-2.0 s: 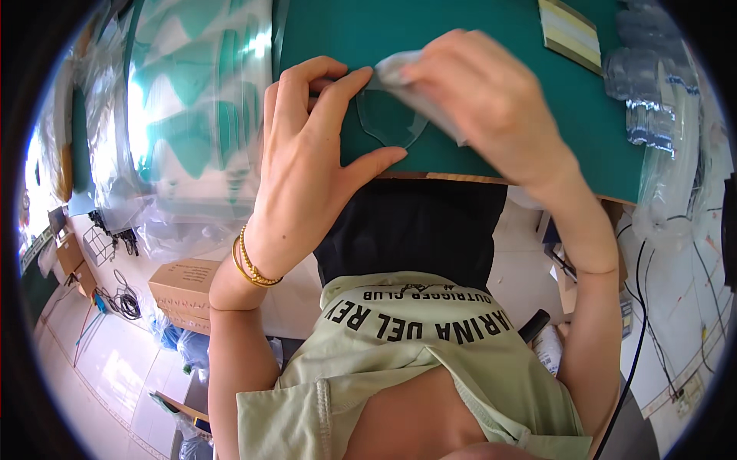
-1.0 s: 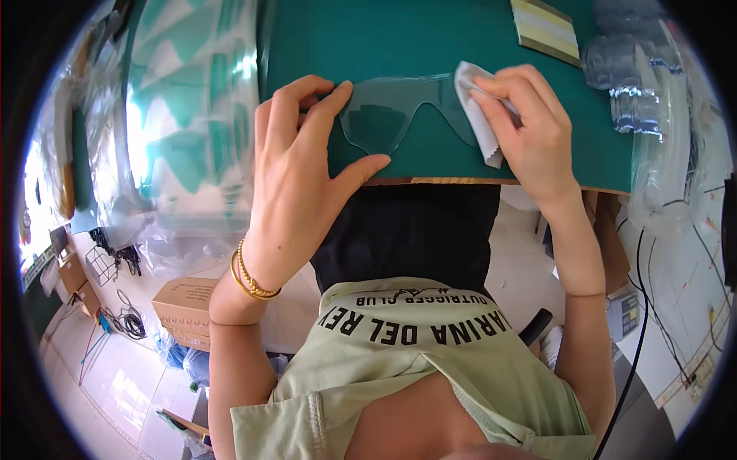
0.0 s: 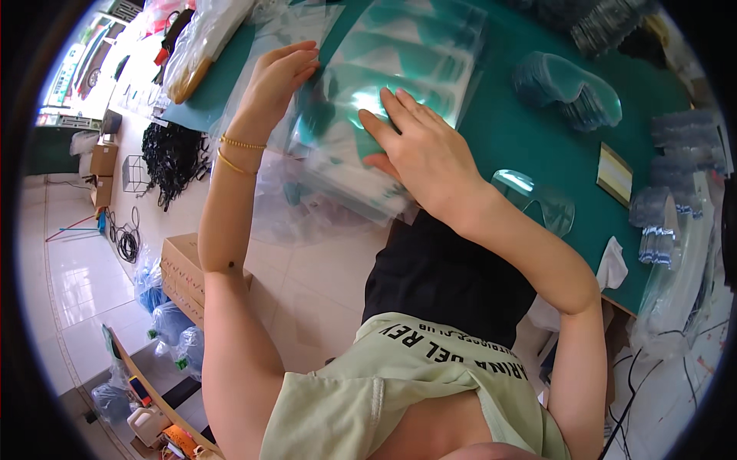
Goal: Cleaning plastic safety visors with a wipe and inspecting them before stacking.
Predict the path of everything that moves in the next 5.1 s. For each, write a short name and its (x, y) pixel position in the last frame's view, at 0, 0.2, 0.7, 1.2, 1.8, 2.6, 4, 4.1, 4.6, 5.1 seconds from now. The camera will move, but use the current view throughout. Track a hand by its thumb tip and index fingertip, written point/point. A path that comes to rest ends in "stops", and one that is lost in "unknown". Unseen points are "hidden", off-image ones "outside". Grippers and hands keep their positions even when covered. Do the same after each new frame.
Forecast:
visor-shaped green protective film: hidden hidden (368, 98) (375, 54) (436, 55) (540, 261) (528, 202) stops
clear backing sheet with green films: (386, 92) (383, 93) (363, 117) (376, 106) (401, 93) stops
left hand: (311, 48)/(316, 42) (326, 34)/(337, 40) (344, 46)/(351, 47) (322, 62)/(330, 58) outside (509, 250)/(507, 233) (489, 188)/(494, 159) stops
right hand: (379, 143)/(375, 112) (393, 140)/(377, 116) (383, 196)/(367, 156) (408, 30)/(421, 30) (486, 45)/(492, 39) (621, 268)/(596, 253) (574, 226)/(570, 235) (574, 226)/(570, 235) (572, 225)/(569, 235) (609, 199)/(612, 187)

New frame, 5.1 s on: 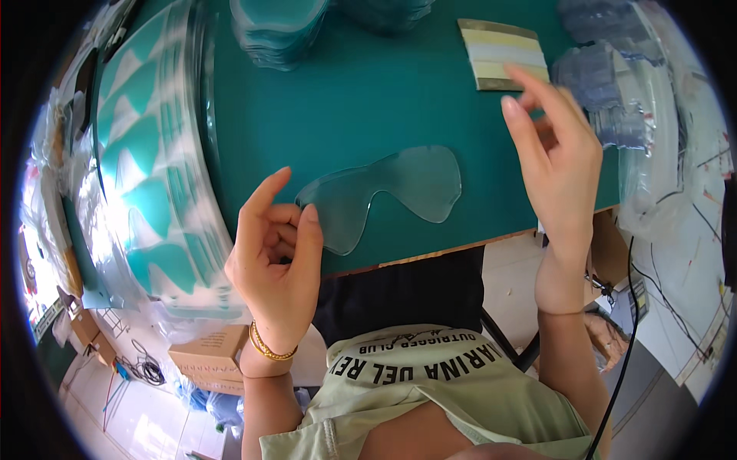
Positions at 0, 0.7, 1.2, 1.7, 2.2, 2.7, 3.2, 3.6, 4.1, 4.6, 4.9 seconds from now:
clear plastic visor: (380, 184) (380, 184) (380, 184) (380, 184) (380, 184) (380, 184) (380, 184) (380, 184) (380, 184) (395, 175) outside
clear plastic visor: hidden hidden hidden hidden hidden hidden hidden hidden hidden (657, 92) (668, 74)
yellow and white striped squeegee card: (503, 54) (504, 74) (453, 139) (441, 136) (416, 134) (442, 138) (367, 148) (346, 162) (323, 173) (502, 100) (502, 100)
visor-shaped green protective film: (380, 184) (382, 177) (371, 175) (371, 178) (362, 187) (369, 182) (337, 213) (321, 220) (357, 196) (394, 173) outside
left hand: (307, 212)/(286, 171) (310, 204)/(288, 165) (307, 199)/(286, 162) (305, 202)/(284, 162) (310, 205)/(290, 162) (306, 205)/(282, 160) (304, 216)/(268, 165) (295, 234)/(271, 188) (292, 248)/(275, 211) (361, 188)/(347, 140) (336, 3)/outside
right hand: (512, 104)/(511, 79) (492, 81)/(547, 60) (456, 160)/(479, 133) (456, 132)/(478, 125) (425, 139)/(449, 107) (455, 132)/(480, 122) (379, 160)/(410, 143) (357, 181)/(387, 157) (327, 197)/(360, 167) (636, 105)/(635, 86) (650, 108)/(653, 85)

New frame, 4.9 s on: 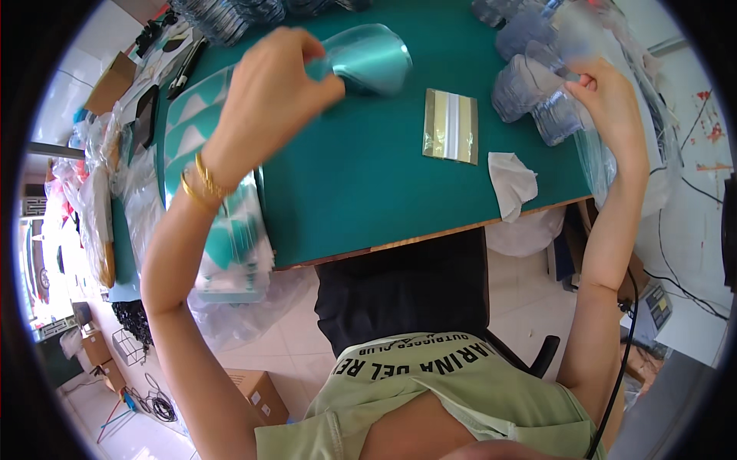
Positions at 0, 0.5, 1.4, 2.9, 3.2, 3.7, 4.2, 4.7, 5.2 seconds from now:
white cloth wipe: (511, 183) (460, 188) (363, 201) (520, 174) stops
clear plastic visor: (570, 52) (387, 185) (347, 209) (371, 195) stops
visor-shaped green protective film: hidden hidden hidden (196, 253) (225, 253) (214, 259) (305, 115) (361, 292) (381, 205)
clear backing sheet with green films: (207, 149) (207, 149) (207, 149) (199, 219) (220, 219) (214, 212) (235, 223) (224, 213) (224, 213)
left hand: (331, 80)/(318, 55) (311, 153)/(307, 110) (345, 243)/(324, 196) (203, 293)/(195, 284) (211, 304)/(225, 301) (212, 286)/(219, 280) (211, 290)/(201, 288) (315, 319)/(306, 304) (336, 228)/(323, 214)
right hand: (572, 91)/(570, 71) (463, 168)/(464, 149) (368, 206)/(362, 197) (222, 257)/(202, 230) (255, 266)/(233, 249) (234, 299)/(216, 273) (298, 116)/(297, 111) (402, 271)/(423, 195) (449, 190)/(447, 198)

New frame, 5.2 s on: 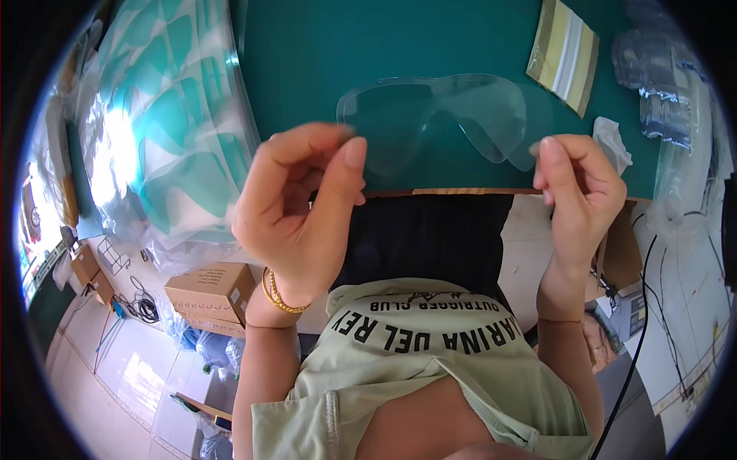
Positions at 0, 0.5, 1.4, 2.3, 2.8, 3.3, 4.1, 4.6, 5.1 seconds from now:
yellow and white striped squeegee card: (563, 55) (563, 55) (563, 55) (525, 101) (540, 106) (455, 77) (495, 78) (435, 68) (400, 84)
visor-shaped green protective film: (443, 127) (434, 111) (435, 108) (425, 103) (432, 102) (392, 117) (410, 110) (384, 121) (361, 129)
left hand: (361, 153)/(342, 126) (351, 124)/(312, 77) (349, 118)/(304, 76) (351, 115)/(313, 68) (348, 118)/(302, 68) (344, 126)/(272, 73) (350, 137)/(299, 79) (353, 137)/(297, 79) (344, 144)/(300, 89)
right hand: (549, 141)/(538, 148) (530, 140)/(522, 150) (522, 136)/(518, 149) (542, 99)/(550, 45) (546, 114)/(564, 63) (473, 93)/(506, 72) (507, 68)/(528, 49) (445, 73)/(488, 59) (418, 90)/(465, 67)

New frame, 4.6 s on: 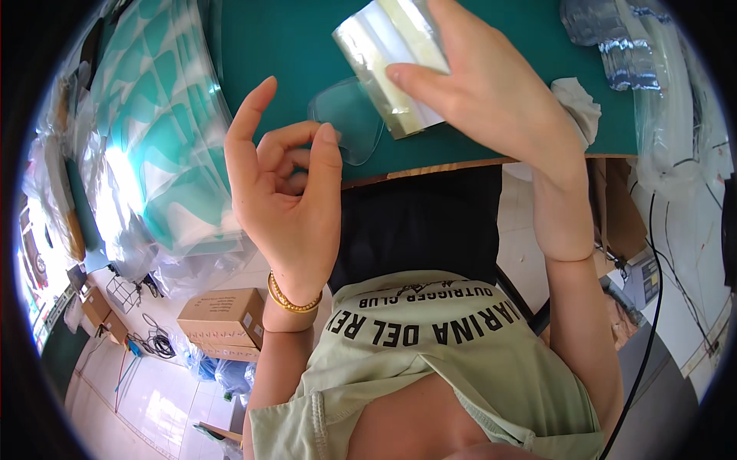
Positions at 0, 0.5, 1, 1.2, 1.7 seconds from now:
yellow and white striped squeegee card: (391, 63) (360, 82) (335, 101) (426, 49) (399, 63)
visor-shaped green protective film: (350, 115) (333, 126) (355, 113) (364, 108) (364, 108)
left hand: (327, 134)/(273, 92) (321, 143)/(277, 101) (317, 172)/(276, 121) (287, 199)/(283, 173) (245, 171)/(248, 144)
right hand: (398, 64)/(437, 46) (374, 83)/(413, 56) (355, 117)/(378, 76) (427, 54)/(455, 5) (412, 83)/(436, 56)

